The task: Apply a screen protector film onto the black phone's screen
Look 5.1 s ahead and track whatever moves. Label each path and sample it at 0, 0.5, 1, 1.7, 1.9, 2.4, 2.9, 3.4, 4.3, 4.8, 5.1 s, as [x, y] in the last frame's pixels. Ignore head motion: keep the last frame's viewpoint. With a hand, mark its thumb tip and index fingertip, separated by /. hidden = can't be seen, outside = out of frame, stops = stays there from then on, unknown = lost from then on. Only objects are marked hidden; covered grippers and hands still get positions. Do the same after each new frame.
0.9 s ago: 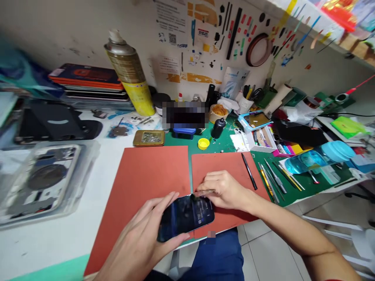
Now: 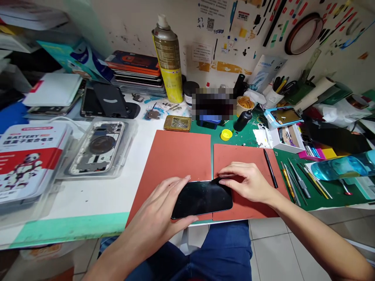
thin dark pry card: [221, 179] [220, 170] [220, 167] [219, 179] [219, 180] [215, 178] [214, 168] [216, 169] [214, 172] stops
small black dropper bottle: [243, 120] [243, 120] [243, 120] [243, 120] [243, 120] [243, 120] [243, 120] [243, 120] [246, 123] [241, 180] [238, 177]
right hand: [221, 179]/[217, 178] [218, 177]/[216, 181] [217, 176]/[216, 180] [224, 178]/[218, 184] [224, 178]/[218, 186] [214, 178]/[211, 184] [211, 175]/[213, 180] [210, 178]/[211, 180] [239, 124]/[248, 113] [247, 181]/[233, 171] [247, 179]/[228, 171]

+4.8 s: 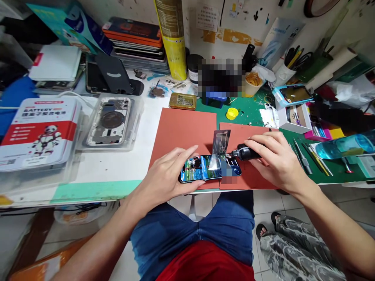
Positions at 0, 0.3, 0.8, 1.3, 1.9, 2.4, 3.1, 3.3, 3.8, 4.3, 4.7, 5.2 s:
thin dark pry card: [221, 142] [221, 142] [221, 142] [221, 142] [221, 142] [227, 151] [223, 149] [221, 150] [216, 150] [207, 152] [205, 147] [205, 147]
small black dropper bottle: [247, 152] [245, 150] [244, 149] [273, 128] [255, 98] [255, 98] [255, 98] [255, 98] [255, 98] [255, 98] [255, 98] [259, 97]
left hand: [201, 178]/[199, 146] [201, 180]/[198, 147] [202, 180]/[199, 147] [200, 180]/[199, 149] [199, 185]/[200, 152] [208, 183]/[207, 151] [203, 184]/[194, 148] [198, 183]/[189, 150] [198, 183]/[191, 150] [197, 184]/[192, 150] [192, 188]/[185, 150] [190, 184]/[185, 149]
right hand: [252, 154]/[240, 143] [253, 151]/[235, 144] [251, 151]/[235, 144] [261, 136]/[270, 121] [266, 114]/[271, 101] [224, 152]/[221, 157] [225, 154]/[220, 158] [225, 153]/[220, 158] [221, 152]/[215, 157] [208, 152]/[203, 157] [242, 134]/[238, 130] [248, 103]/[259, 93]

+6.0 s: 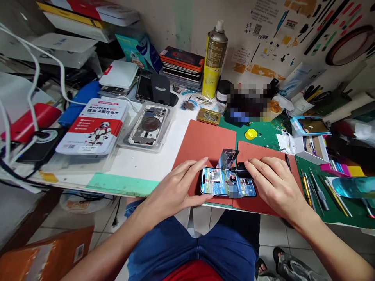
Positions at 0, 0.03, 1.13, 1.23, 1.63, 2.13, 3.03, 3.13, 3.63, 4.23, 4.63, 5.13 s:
thin dark pry card: [228, 159] [228, 159] [228, 159] [228, 159] [231, 163] [231, 165] [223, 165] [222, 165] [218, 164] [221, 162] [223, 161] [224, 155]
small black dropper bottle: [246, 169] [246, 169] [281, 120] [279, 121] [272, 123] stops
left hand: [209, 194]/[209, 159] [209, 194]/[209, 159] [206, 194]/[210, 162] [207, 193]/[210, 161] [206, 190]/[208, 161] [208, 190]/[208, 171] [208, 191]/[207, 172] [208, 191]/[205, 176] [207, 197]/[196, 182] [209, 193]/[204, 176] stops
right hand: [256, 174]/[244, 164] [255, 174]/[244, 164] [271, 122]/[278, 120] unknown

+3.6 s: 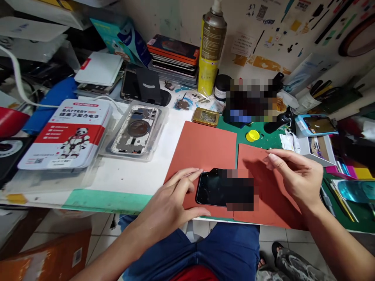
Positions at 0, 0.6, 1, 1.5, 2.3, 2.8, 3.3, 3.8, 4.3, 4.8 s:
thin dark pry card: [218, 172] [221, 170] [223, 169] [224, 161] [225, 157] [224, 174] [226, 175] [229, 173] [230, 176] [232, 176]
left hand: [206, 210]/[193, 196] [208, 205]/[202, 188] [209, 206]/[201, 189] [210, 205]/[201, 188] [209, 205]/[203, 187] [210, 206]/[209, 177] [211, 207]/[210, 175] [217, 213]/[214, 180] [218, 210]/[211, 183] [220, 213]/[211, 186]
right hand: [267, 159]/[265, 158] [224, 173]/[223, 177] [226, 174]/[221, 178] [218, 171]/[215, 174] [216, 168]/[214, 173] [225, 175]/[215, 177] [230, 175]/[221, 178] [224, 175]/[220, 178] [233, 175]/[224, 179] [232, 176]/[227, 180]

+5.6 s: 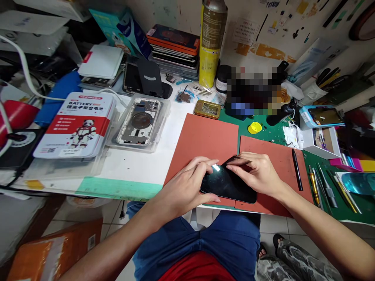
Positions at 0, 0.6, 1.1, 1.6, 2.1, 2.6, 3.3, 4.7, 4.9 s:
black smartphone: [228, 183] [228, 183] [228, 183] [230, 183] [228, 183] [230, 184] [231, 183] [235, 191] [238, 201]
thin dark pry card: [236, 162] [237, 154] [235, 152] [233, 168] [235, 173] [239, 169] [246, 165] [273, 228] [273, 225]
left hand: [220, 198]/[214, 175] [217, 196]/[217, 170] [217, 195]/[213, 176] [220, 194]/[217, 173] [222, 192]/[213, 173] [220, 196]/[215, 176] [220, 195]/[215, 176] [225, 201]/[225, 185] [231, 213]/[231, 199]
right hand: [230, 165]/[226, 168] [226, 162]/[224, 164] [225, 161]/[223, 165] [230, 166]/[225, 168] [241, 169]/[231, 170] [239, 166]/[231, 170] [238, 165]/[236, 164] [266, 230]/[255, 228] [264, 222]/[249, 221]

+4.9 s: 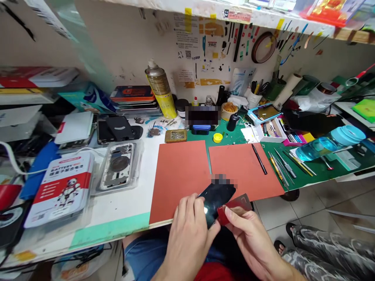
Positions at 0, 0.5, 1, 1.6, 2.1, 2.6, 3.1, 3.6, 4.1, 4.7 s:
black smartphone: [214, 201] [216, 187] [210, 185] stops
thin dark pry card: [234, 209] [224, 172] [214, 164] [219, 164] [219, 164] [219, 167] [220, 169] [216, 169] [211, 169] [210, 165]
left hand: [212, 214]/[207, 203] [205, 218]/[192, 199] [199, 202]/[192, 171] [200, 200]/[194, 175] [200, 200]/[195, 176] [200, 199]/[196, 175] [199, 200]/[196, 175] [199, 201]/[195, 178] [200, 202]/[194, 178] [200, 198]/[194, 177]
right hand: [226, 209]/[220, 213] [216, 181]/[219, 183] [210, 176]/[213, 176] [216, 166]/[216, 170] [218, 166]/[217, 171] [219, 166]/[216, 172] [218, 168]/[214, 173] [217, 168]/[211, 174] [208, 172]/[204, 173] unknown

